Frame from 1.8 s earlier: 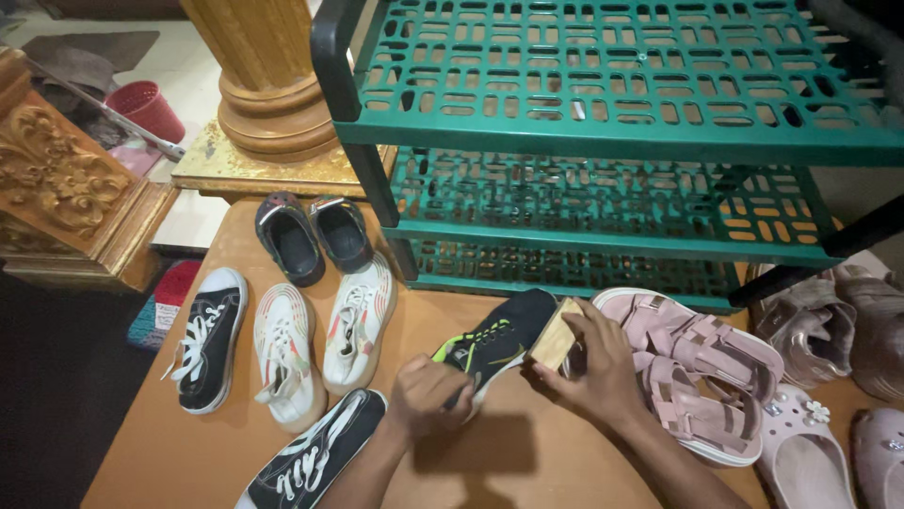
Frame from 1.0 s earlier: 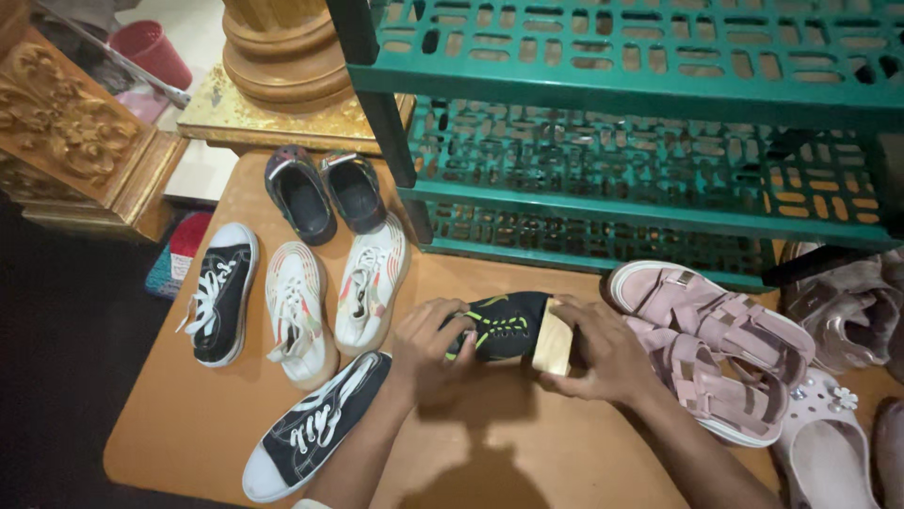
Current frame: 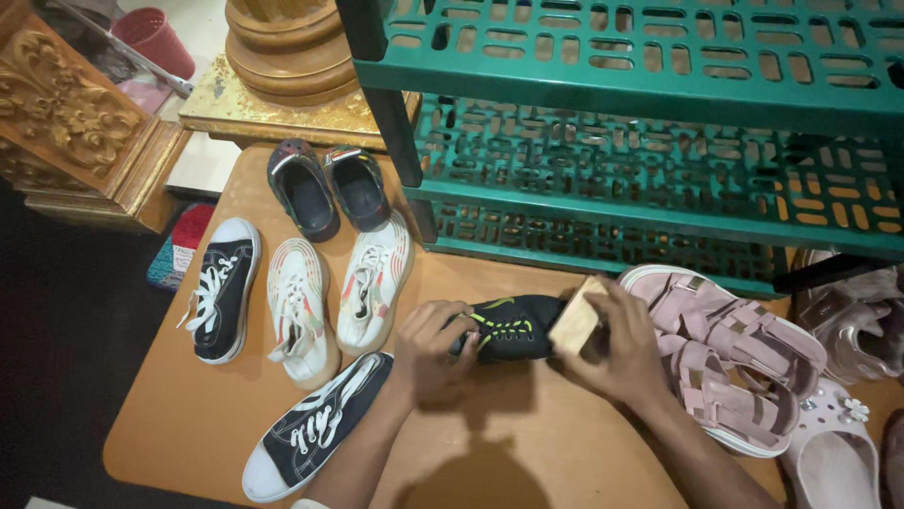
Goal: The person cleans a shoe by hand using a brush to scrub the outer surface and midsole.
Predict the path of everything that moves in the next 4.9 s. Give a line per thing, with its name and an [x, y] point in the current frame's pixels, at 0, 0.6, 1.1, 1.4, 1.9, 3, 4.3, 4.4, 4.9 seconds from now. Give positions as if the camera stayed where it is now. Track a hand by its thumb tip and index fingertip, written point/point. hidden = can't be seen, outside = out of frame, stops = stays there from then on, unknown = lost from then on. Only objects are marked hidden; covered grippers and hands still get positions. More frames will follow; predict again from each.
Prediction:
black sneaker with neon green trim: [506, 328] [503, 331] [504, 342] [504, 342] [509, 352] [520, 344] [510, 348] stops
wooden scrub brush: [576, 318] [554, 353] [569, 352] [562, 336] [557, 356] [551, 339] [567, 315] [558, 328] [563, 330]
left hand: [473, 332]/[469, 328] [470, 329]/[469, 324] [467, 330]/[466, 325] [468, 329]/[467, 324] [470, 332]/[472, 320] [509, 364]/[497, 298] [500, 361]/[502, 317] [501, 359]/[501, 315] [502, 356]/[498, 310]
right hand: [562, 352]/[591, 294] [548, 392]/[556, 332] [558, 381]/[565, 318] [554, 366]/[569, 305] [554, 391]/[556, 320] [543, 374]/[558, 310] [551, 346]/[585, 287] [548, 367]/[571, 298] [550, 362]/[576, 294]

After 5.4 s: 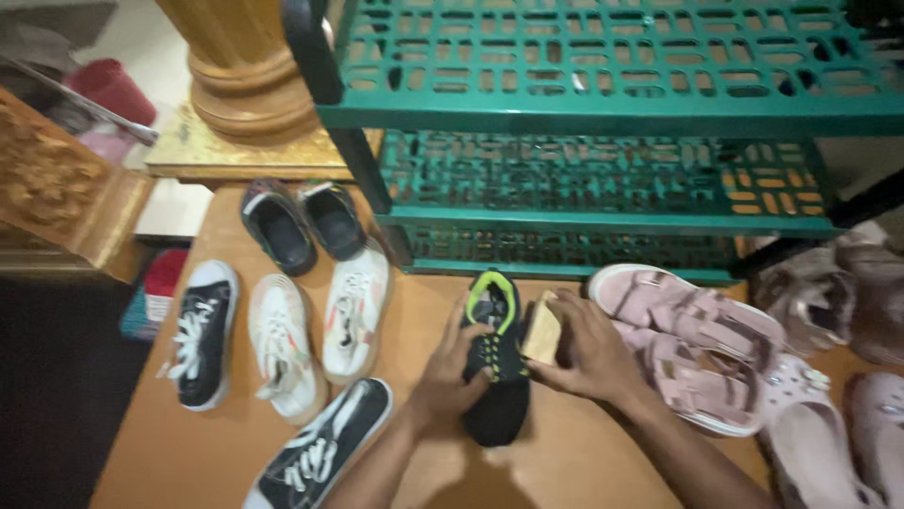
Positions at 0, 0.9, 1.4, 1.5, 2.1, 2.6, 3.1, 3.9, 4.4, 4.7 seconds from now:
wooden scrub brush: [541, 329] [546, 345] [534, 335] [536, 336] [534, 337] [535, 334] [543, 326] [538, 331] [535, 340] [532, 347]
right hand: [532, 367]/[551, 299] [538, 379]/[546, 308] [527, 369]/[537, 303] [529, 371]/[537, 306] [527, 372]/[536, 305] [530, 373]/[538, 303] [536, 360]/[555, 296] [532, 368]/[547, 302] [529, 377]/[543, 312] [532, 385]/[538, 316]

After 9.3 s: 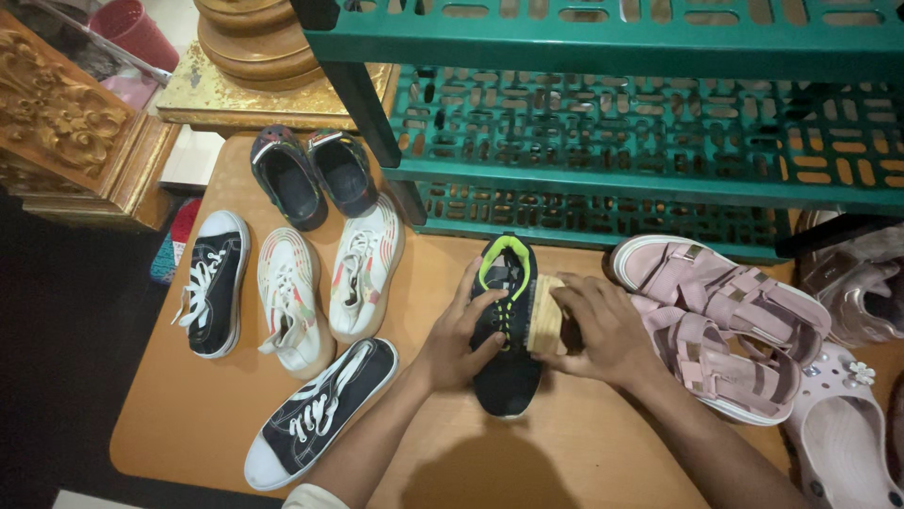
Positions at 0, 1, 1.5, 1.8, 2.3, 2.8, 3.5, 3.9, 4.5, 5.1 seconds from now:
wooden scrub brush: [545, 315] [542, 328] [539, 329] [546, 319] [544, 327] [541, 338] [550, 311] [543, 316] [539, 333] [539, 336]
right hand: [540, 356]/[558, 289] [538, 373]/[551, 305] [539, 373]/[549, 306] [536, 364]/[558, 294] [539, 370]/[554, 299] [541, 381]/[547, 307] [541, 353]/[566, 284] [537, 360]/[557, 290] [540, 375]/[550, 304] [537, 380]/[550, 307]

